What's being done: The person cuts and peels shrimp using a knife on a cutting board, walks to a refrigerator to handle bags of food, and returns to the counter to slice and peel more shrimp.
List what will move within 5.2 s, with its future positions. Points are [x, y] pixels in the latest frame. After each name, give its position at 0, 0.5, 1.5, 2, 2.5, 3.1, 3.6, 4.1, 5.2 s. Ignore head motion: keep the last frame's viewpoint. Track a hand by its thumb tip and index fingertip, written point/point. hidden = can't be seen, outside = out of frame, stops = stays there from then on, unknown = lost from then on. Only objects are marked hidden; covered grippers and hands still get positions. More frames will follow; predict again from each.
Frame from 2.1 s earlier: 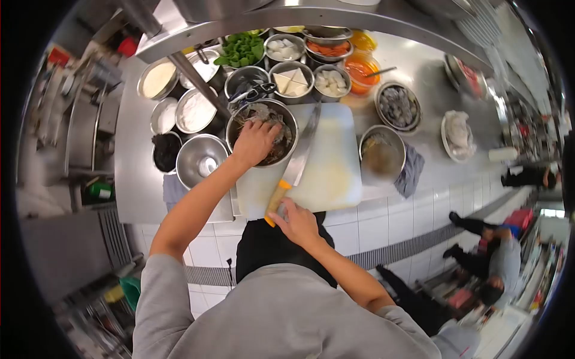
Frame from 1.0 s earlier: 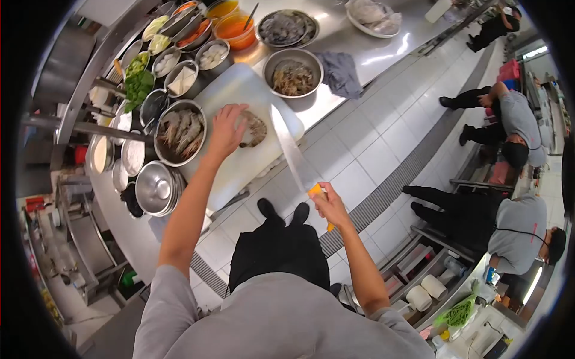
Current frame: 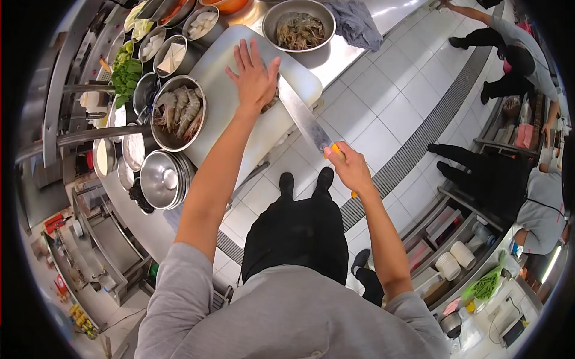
long knife with yellow handle: [316, 135] [296, 164] [321, 184] [268, 82] stops
raw shrimp: [270, 101] [273, 98] [270, 95] [262, 107] [250, 116] [228, 134] [250, 135] [267, 129] [240, 60]
left hand: [280, 58]/[251, 38] [283, 61]/[254, 38] [264, 86]/[271, 72] [251, 106]/[259, 99] [239, 121]/[240, 113] [223, 134]/[222, 132] [238, 139]/[234, 136] [251, 139]/[242, 136] [237, 68]/[221, 57]
right hand: [327, 148]/[332, 153] [303, 186]/[308, 185] [324, 221]/[335, 213] [276, 113]/[272, 93] [266, 120]/[267, 113] [239, 144]/[238, 133] [261, 140]/[270, 130] [289, 127]/[291, 116] [270, 70]/[269, 60]

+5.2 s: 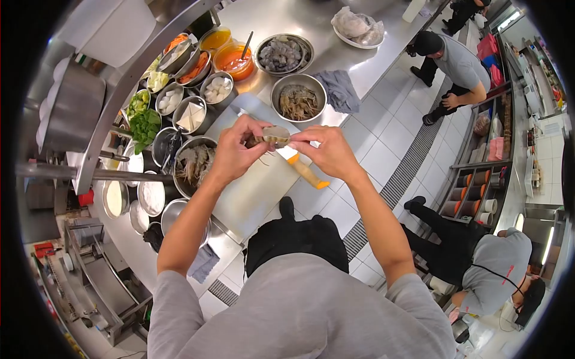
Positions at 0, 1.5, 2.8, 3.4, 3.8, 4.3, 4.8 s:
long knife with yellow handle: [286, 152] [286, 152] [286, 152] [286, 152] [279, 143] [307, 162] [299, 177]
raw shrimp: hidden hidden [185, 166] [186, 171] [265, 168] [266, 153] [269, 158]
left hand: [269, 141]/[259, 133] [233, 133]/[226, 130] [189, 177]/[182, 168] [194, 174]/[187, 163] [259, 166]/[260, 156] [257, 135]/[256, 122] [276, 122]/[259, 106]
right hand: [294, 145]/[291, 137] [302, 111]/[301, 106] [207, 137]/[206, 136] [225, 133]/[219, 126] [299, 173]/[296, 151] [321, 171]/[325, 177] [305, 188]/[306, 198]

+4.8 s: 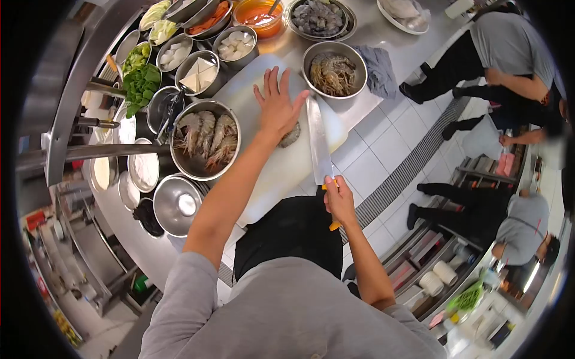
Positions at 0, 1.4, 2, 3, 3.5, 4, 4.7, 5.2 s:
long knife with yellow handle: [322, 162] [313, 163] [315, 166] [320, 172] [299, 197] [283, 205] [333, 176] [313, 124]
raw shrimp: [290, 135] [285, 123] [285, 123] [296, 133] [296, 135] [296, 135] [289, 137] [290, 148]
left hand: [306, 94]/[286, 71] [284, 123]/[271, 105] [283, 123]/[274, 106] [308, 97]/[286, 73] [312, 100]/[290, 75] [312, 99]/[291, 75] [278, 130]/[294, 125] [279, 149]/[283, 143]
right hand: [327, 175]/[326, 185] [309, 181]/[321, 181] [316, 180]/[323, 184] [326, 177]/[330, 190] [301, 208]/[304, 218] [282, 221]/[285, 229] [336, 196]/[343, 197] [300, 154]/[299, 144]

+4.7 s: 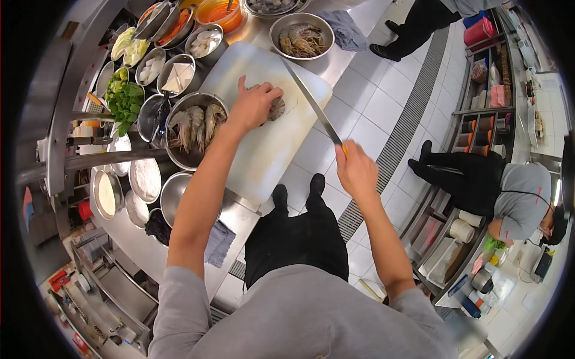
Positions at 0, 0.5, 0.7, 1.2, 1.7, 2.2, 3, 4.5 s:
long knife with yellow handle: [328, 127] [294, 85] [294, 85] [294, 85] [294, 85] hidden hidden [333, 135]
raw shrimp: [276, 107] [279, 113] [271, 114] [286, 77] [292, 44] hidden hidden hidden
raw shrimp: hidden hidden hidden hidden hidden hidden [206, 123] [286, 104]
left hand: [265, 104]/[278, 95] [269, 117]/[271, 110] [261, 121]/[262, 114] [284, 72]/[273, 69] [281, 37]/[267, 33] [193, 124]/[184, 115] [201, 120]/[197, 115] [282, 71]/[269, 54]
right hand: [337, 148]/[345, 147] [291, 117]/[287, 108] [289, 117]/[288, 115] [356, 101]/[353, 99] [368, 115]/[368, 112] [206, 88]/[210, 84] [201, 90]/[187, 82] [345, 146]/[352, 156]

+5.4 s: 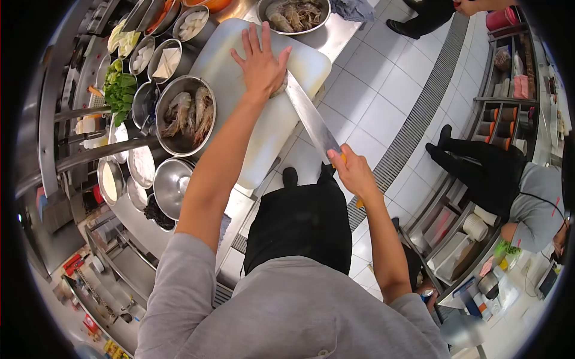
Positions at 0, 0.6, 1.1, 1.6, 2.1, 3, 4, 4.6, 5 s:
long knife with yellow handle: [322, 137] [285, 170] [346, 153] [286, 59] stops
raw shrimp: [279, 86] [282, 85] [278, 81] [276, 87] [273, 82] [293, 73] [286, 8] hidden hidden
left hand: [291, 47]/[266, 21] [293, 46]/[269, 22] [275, 71]/[279, 55] [267, 91]/[271, 80] [271, 91]/[265, 85] [290, 83]/[276, 76] outside [198, 70]/[188, 69] [190, 111]/[177, 102]
right hand: [331, 150]/[341, 157] [286, 190]/[294, 195] [354, 190]/[361, 184] [300, 79]/[293, 67] [285, 80]/[284, 75] [308, 69]/[309, 65] outside [252, 14]/[251, 13] [189, 77]/[189, 75]

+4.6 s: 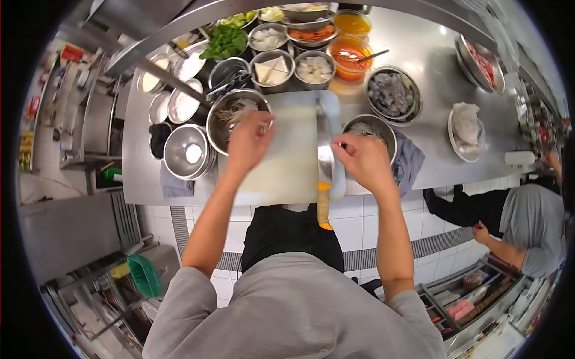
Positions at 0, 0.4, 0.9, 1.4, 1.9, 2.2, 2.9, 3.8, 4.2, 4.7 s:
long knife with yellow handle: [324, 166] [324, 166] [324, 166] [325, 167] [323, 211] [317, 212] [312, 213] [266, 209] [258, 212] [315, 226]
raw shrimp: hidden [246, 107] [246, 109] [264, 141] [304, 159] [306, 167] hidden [307, 167] stops
left hand: [276, 127]/[273, 118] [247, 120]/[247, 106] [246, 116]/[248, 108] [258, 141]/[274, 128] [310, 143]/[320, 136] [334, 144]/[337, 124] unknown
right hand: [336, 145]/[339, 140] [270, 108]/[272, 105] [270, 100]/[268, 91] [319, 199]/[333, 177] [326, 226]/[321, 237] [319, 226]/[314, 238] [316, 221]/[314, 234] [257, 219]/[255, 224] [247, 227]/[245, 231] [302, 251]/[310, 251]

